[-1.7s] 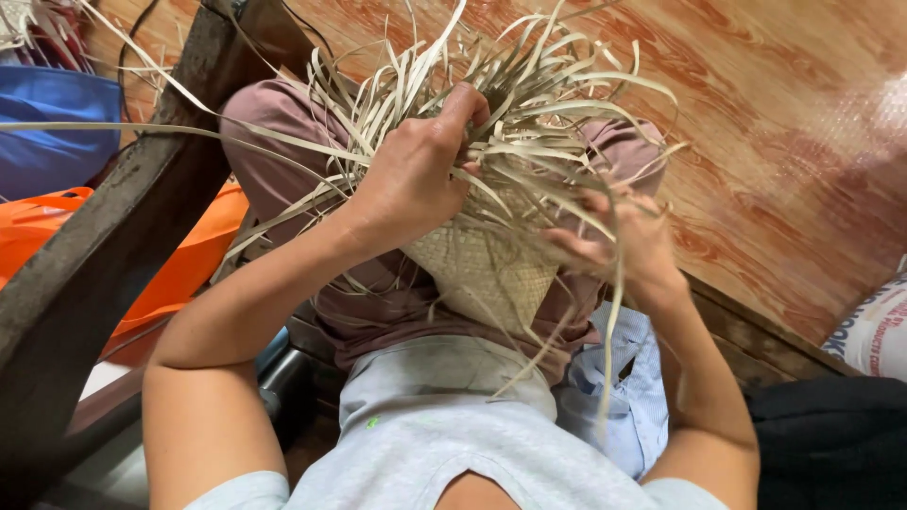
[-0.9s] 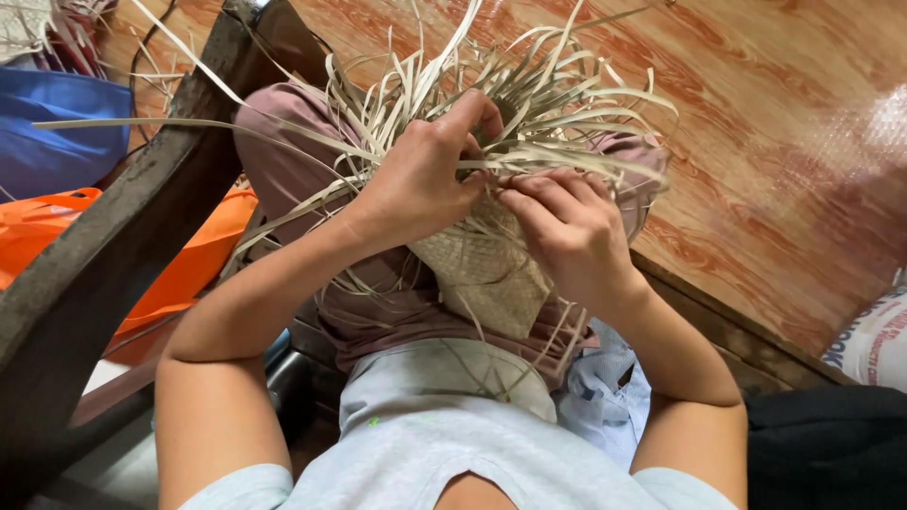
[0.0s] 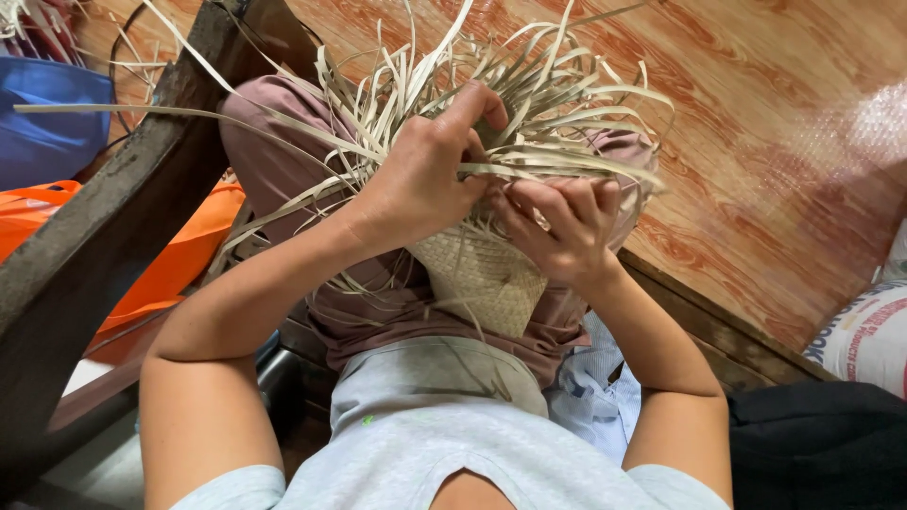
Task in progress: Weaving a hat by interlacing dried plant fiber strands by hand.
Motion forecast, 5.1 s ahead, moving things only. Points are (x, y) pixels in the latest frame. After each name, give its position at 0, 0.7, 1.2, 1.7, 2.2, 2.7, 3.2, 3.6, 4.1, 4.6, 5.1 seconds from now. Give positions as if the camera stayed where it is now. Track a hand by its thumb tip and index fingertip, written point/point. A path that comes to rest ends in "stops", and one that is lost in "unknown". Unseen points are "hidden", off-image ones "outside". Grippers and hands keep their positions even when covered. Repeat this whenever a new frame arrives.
partly woven straw hat with loose strands: (482, 224) (481, 226) (474, 228) (475, 226) (468, 226) (470, 224) (468, 222) stops
left hand: (477, 177)/(500, 126) (486, 179)/(502, 122) (477, 171)/(496, 114) (480, 175)/(495, 124) (509, 136)/(493, 104) (479, 182)/(473, 182) (442, 125)/(438, 143) (267, 67)/(143, 9) (435, 181)/(444, 174) (440, 169)/(445, 184) (484, 168)/(472, 169)
right hand: (495, 192)/(498, 187) (514, 193)/(517, 172) (513, 215)/(528, 204) (525, 144)/(508, 133) (507, 178)/(507, 171) (486, 122)/(491, 117) (476, 180)/(474, 171) (481, 158)/(494, 161) (482, 172)/(480, 163) (472, 184)/(472, 180) (502, 131)/(495, 135)

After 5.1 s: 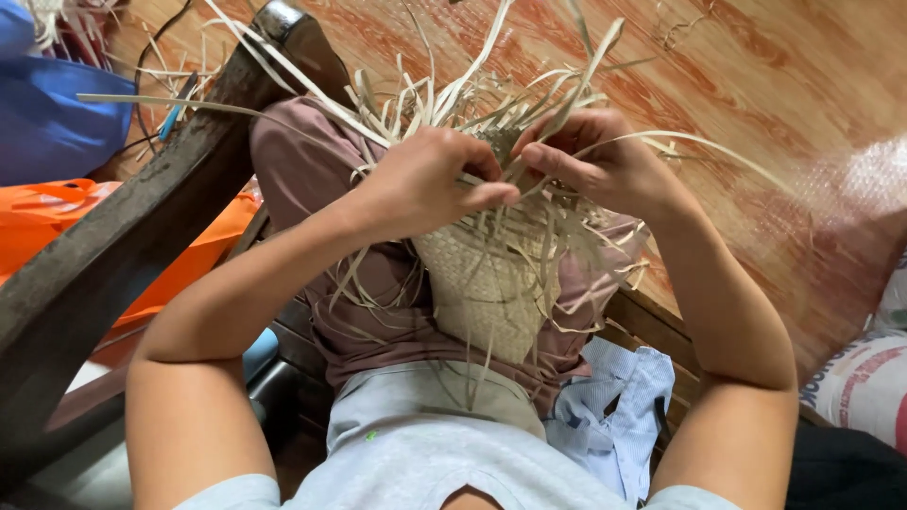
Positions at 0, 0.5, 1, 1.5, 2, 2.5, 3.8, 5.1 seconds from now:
partly woven straw hat with loose strands: (485, 235) (498, 235) (513, 237) (504, 237) (489, 234) (489, 233) (489, 234) (498, 233)
left hand: (505, 191)/(492, 190) (516, 186)/(501, 174) (526, 190)/(519, 196) (485, 202)/(472, 209) (471, 208)/(457, 207) (478, 208)/(457, 203) (461, 202)/(481, 179) (468, 202)/(473, 183)
right hand: (526, 158)/(518, 161) (530, 194)/(532, 194) (529, 196)/(527, 205) (521, 205)/(524, 209) (549, 191)/(582, 182) (458, 252)/(488, 232) (486, 211)/(483, 207) (508, 207)/(512, 213)

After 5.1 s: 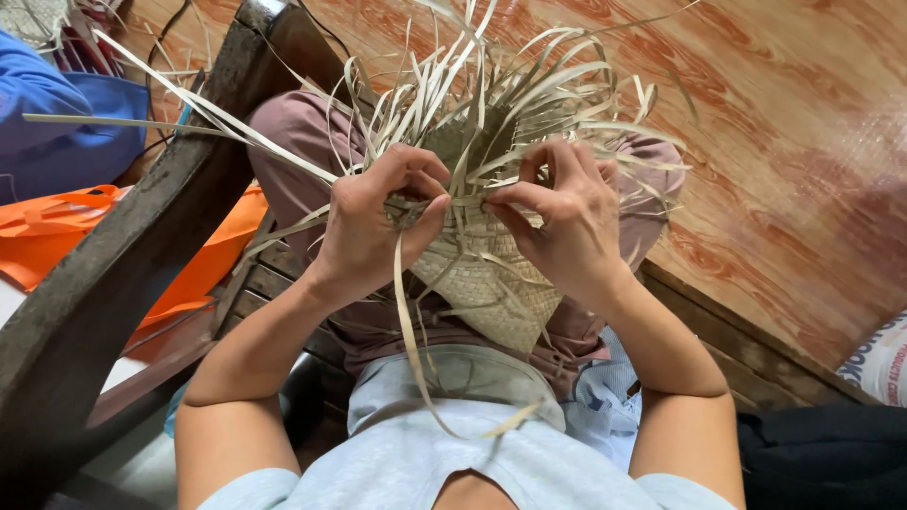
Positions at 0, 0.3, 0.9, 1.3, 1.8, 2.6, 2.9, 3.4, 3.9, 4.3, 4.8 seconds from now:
left hand: (445, 197)/(446, 177) (447, 201)/(449, 174) (440, 188)/(439, 167) (444, 200)/(441, 170) (454, 195)/(439, 158) (473, 199)/(476, 178) (470, 199)/(466, 176) (461, 212)/(465, 171) (454, 199)/(462, 150) (458, 190)/(458, 149) (455, 199)/(451, 146)
right hand: (495, 196)/(499, 203) (465, 204)/(469, 195) (466, 221)/(462, 232) (459, 236)/(453, 236) (466, 226)/(462, 221) (501, 187)/(491, 180) (492, 190)/(493, 181) (480, 186)/(490, 181) (473, 211)/(472, 210) (477, 215)/(475, 204) (470, 227)/(466, 226)

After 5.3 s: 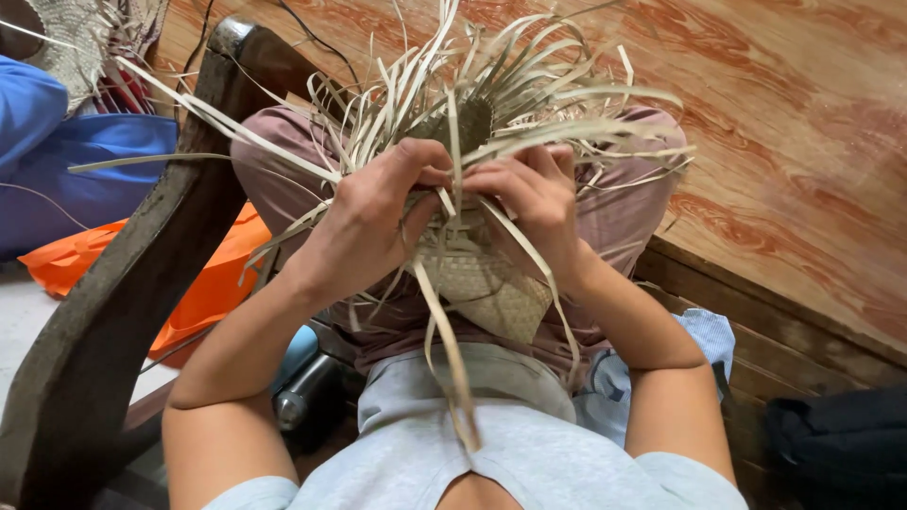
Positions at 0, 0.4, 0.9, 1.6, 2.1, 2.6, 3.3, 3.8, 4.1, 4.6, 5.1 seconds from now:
partly woven straw hat with loose strands: (468, 213) (479, 212) (483, 209) (489, 209) (486, 208) (482, 209) (475, 214) stops
left hand: (435, 194)/(449, 159) (439, 199)/(437, 154) (441, 187)/(436, 147) (444, 197)/(446, 141) (439, 191)/(443, 130) (425, 198)/(451, 125) (436, 195)/(452, 140) (454, 181)/(453, 136) (446, 179)/(459, 132) (447, 186)/(465, 133) (449, 183)/(467, 133)
right hand: (465, 189)/(460, 186) (488, 160)/(491, 152) (473, 178)/(481, 178) (470, 180)/(481, 177) (472, 177)/(475, 175) (469, 188)/(473, 182) (495, 161)/(495, 150) (506, 241)/(516, 230) (481, 215)/(488, 187) (467, 236)/(478, 245) (493, 230)/(512, 204)

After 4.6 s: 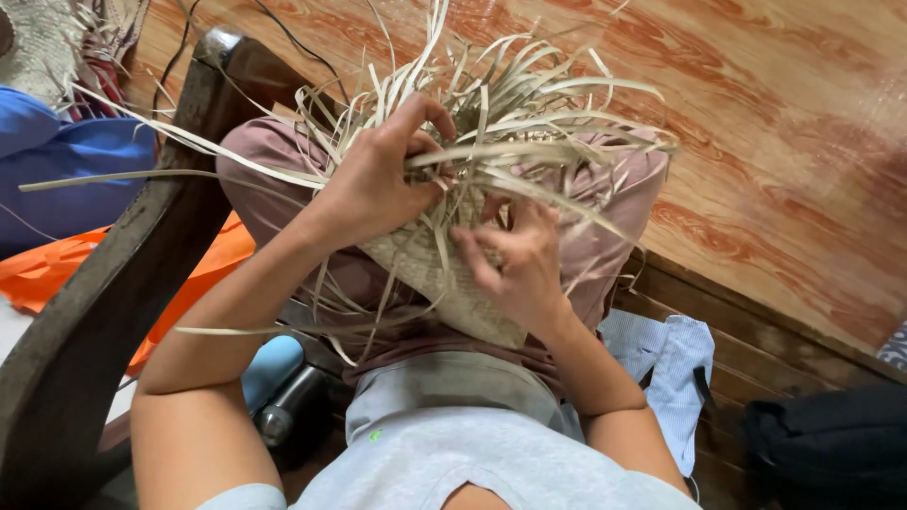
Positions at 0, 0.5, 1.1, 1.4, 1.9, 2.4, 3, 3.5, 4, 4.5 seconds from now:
left hand: (433, 188)/(450, 135) (435, 185)/(453, 134) (441, 190)/(464, 133) (444, 191)/(467, 140) (441, 190)/(471, 145) (440, 189)/(454, 136) (446, 194)/(463, 129) (426, 188)/(455, 131) (433, 190)/(446, 124) (426, 186)/(463, 134)
right hand: (453, 237)/(465, 247) (479, 231)/(499, 205) (456, 203)/(464, 191) (487, 192)/(496, 184) (486, 198)/(502, 182) (455, 226)/(458, 208) (468, 200)/(484, 186) (476, 202)/(489, 181) (469, 220)/(463, 192) (475, 202)/(488, 184)

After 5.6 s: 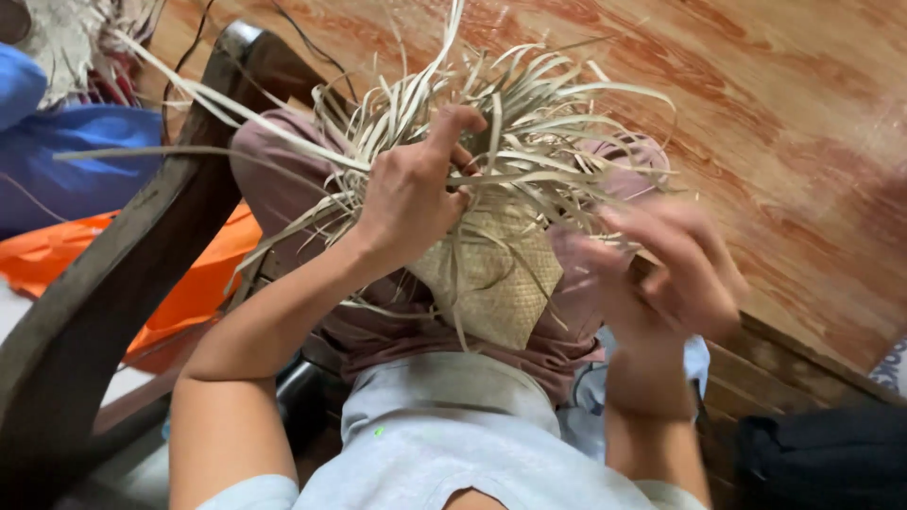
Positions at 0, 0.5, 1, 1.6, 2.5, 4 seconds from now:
partly woven straw hat with loose strands: (479, 221) (482, 221) (468, 227) (456, 230) (461, 230) (463, 227)
left hand: (467, 179)/(477, 125) (484, 190)/(469, 94) (461, 204)/(465, 94) (461, 207)/(463, 118) (446, 195)/(439, 158) (430, 173)/(415, 190)
right hand: (556, 254)/(586, 222) (538, 67)/(557, 76) (519, 226)/(486, 222) (504, 200)/(499, 184) (479, 199)/(475, 185) (467, 175)/(465, 173)

